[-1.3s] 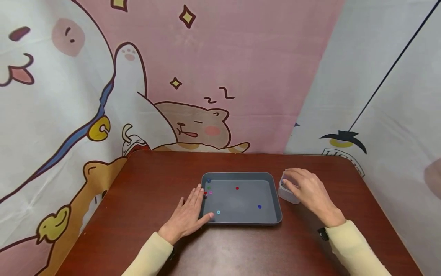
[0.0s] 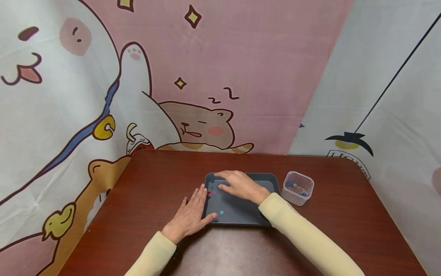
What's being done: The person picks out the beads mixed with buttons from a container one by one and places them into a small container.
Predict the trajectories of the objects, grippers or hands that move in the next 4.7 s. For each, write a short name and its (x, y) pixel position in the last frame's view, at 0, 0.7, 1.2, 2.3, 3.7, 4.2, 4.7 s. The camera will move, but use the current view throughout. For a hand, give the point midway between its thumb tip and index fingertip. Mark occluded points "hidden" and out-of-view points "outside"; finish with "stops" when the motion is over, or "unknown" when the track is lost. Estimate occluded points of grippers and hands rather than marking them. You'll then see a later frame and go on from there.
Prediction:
small blue bead: (212, 181) (211, 182) hidden hidden (231, 170) (252, 168) (277, 170)
right hand: (221, 181) (216, 185) (216, 184) (217, 186) (233, 172) (255, 171) (281, 172)

